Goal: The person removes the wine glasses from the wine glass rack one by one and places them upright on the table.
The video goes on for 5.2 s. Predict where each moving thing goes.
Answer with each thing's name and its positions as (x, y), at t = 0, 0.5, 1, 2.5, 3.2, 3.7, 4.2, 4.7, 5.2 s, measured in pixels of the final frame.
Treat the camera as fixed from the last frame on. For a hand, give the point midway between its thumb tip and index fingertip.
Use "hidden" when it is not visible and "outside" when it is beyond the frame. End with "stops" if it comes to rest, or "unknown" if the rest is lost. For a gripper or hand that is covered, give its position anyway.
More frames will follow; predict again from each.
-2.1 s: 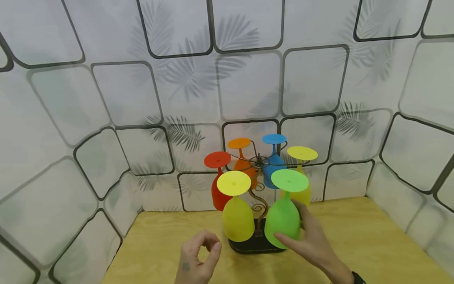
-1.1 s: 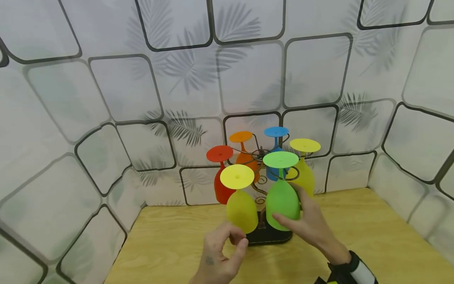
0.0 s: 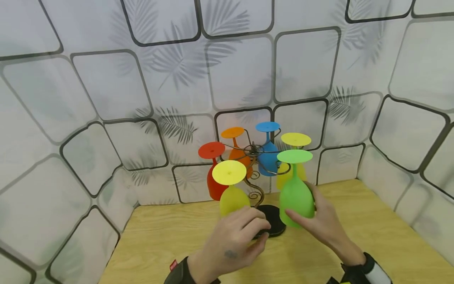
green plastic wine glass: (297, 195) (306, 210) (303, 214) (293, 229) (298, 237) (297, 237) (295, 239) (293, 239) (288, 241)
left hand: (268, 232) (293, 229) (309, 227) (300, 234) (291, 232) (288, 234) (283, 241) (282, 244) (280, 250)
right hand: (294, 195) (302, 210) (300, 221) (293, 234) (323, 210) (307, 226) (300, 245) (306, 240) (296, 239)

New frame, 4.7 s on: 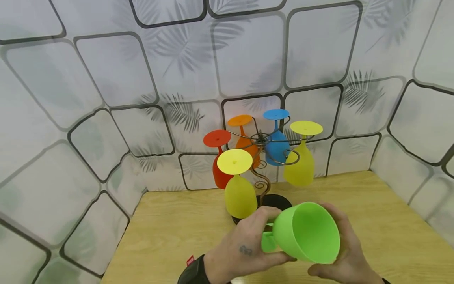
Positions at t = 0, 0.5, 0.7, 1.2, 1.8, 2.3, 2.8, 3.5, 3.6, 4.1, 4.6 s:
green plastic wine glass: (299, 234) (294, 234) (289, 236) (283, 242) (279, 245) (277, 249) stops
left hand: (288, 238) (285, 243) (281, 244) (278, 249) (274, 250) (275, 252) (262, 249) (220, 195) (224, 192) (237, 193) (239, 192)
right hand: (313, 235) (303, 233) (296, 234) (290, 238) (283, 240) (281, 243) (281, 244) (281, 243) (281, 242) (285, 234) (289, 227)

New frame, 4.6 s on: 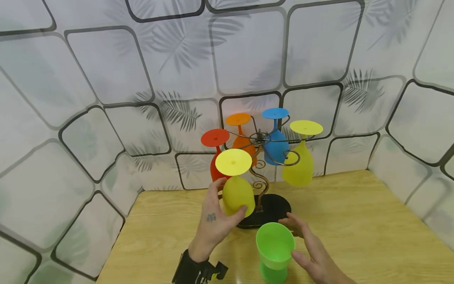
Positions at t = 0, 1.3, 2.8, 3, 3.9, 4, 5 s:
yellow plastic wine glass: (238, 190) (237, 185) (253, 192) (253, 194) (259, 206) (260, 207) (275, 222)
left hand: (237, 193) (235, 186) (252, 192) (253, 195) (259, 206) (260, 207) (268, 217)
right hand: (289, 229) (289, 221) (292, 218) (291, 218) (290, 215) (289, 218) (278, 232)

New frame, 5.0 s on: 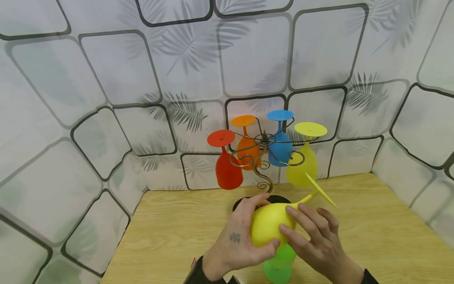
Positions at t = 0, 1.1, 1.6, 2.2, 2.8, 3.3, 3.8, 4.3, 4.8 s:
yellow plastic wine glass: (280, 220) (292, 220) (298, 219) (309, 213) (311, 220) (315, 225) (315, 233) (314, 237) (314, 237)
left hand: (274, 216) (276, 215) (282, 217) (289, 219) (291, 222) (294, 228) (279, 221) (261, 209) (255, 208)
right hand: (284, 230) (299, 220) (303, 219) (310, 217) (311, 225) (316, 228) (318, 236) (316, 239) (330, 225)

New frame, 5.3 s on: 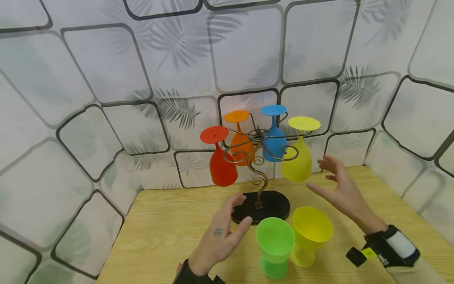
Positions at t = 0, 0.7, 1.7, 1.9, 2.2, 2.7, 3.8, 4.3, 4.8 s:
yellow plastic wine glass: (297, 155) (298, 156) (299, 154) (299, 154) (300, 153) (294, 154) (301, 151) (311, 155) (318, 161)
left hand: (248, 204) (248, 202) (256, 200) (256, 200) (256, 200) (257, 200) (262, 204) (256, 201) (257, 201)
right hand: (317, 169) (298, 156) (300, 157) (300, 157) (300, 155) (294, 155) (302, 150) (314, 155) (321, 162)

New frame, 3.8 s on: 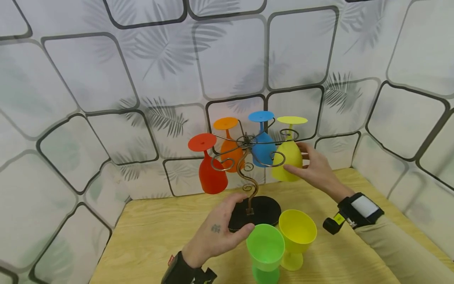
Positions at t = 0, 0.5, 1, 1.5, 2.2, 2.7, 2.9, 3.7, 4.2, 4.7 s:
yellow plastic wine glass: (288, 155) (298, 159) (304, 165) (305, 176) (284, 198) (270, 209) (267, 212) (264, 217) (249, 215) (244, 214)
left hand: (251, 210) (245, 207) (246, 207) (255, 213) (266, 212) (267, 211) (264, 213) (255, 212) (240, 212) (234, 216)
right hand: (290, 155) (301, 159) (308, 166) (308, 174) (289, 196) (277, 203) (272, 204) (278, 207) (278, 206) (266, 213)

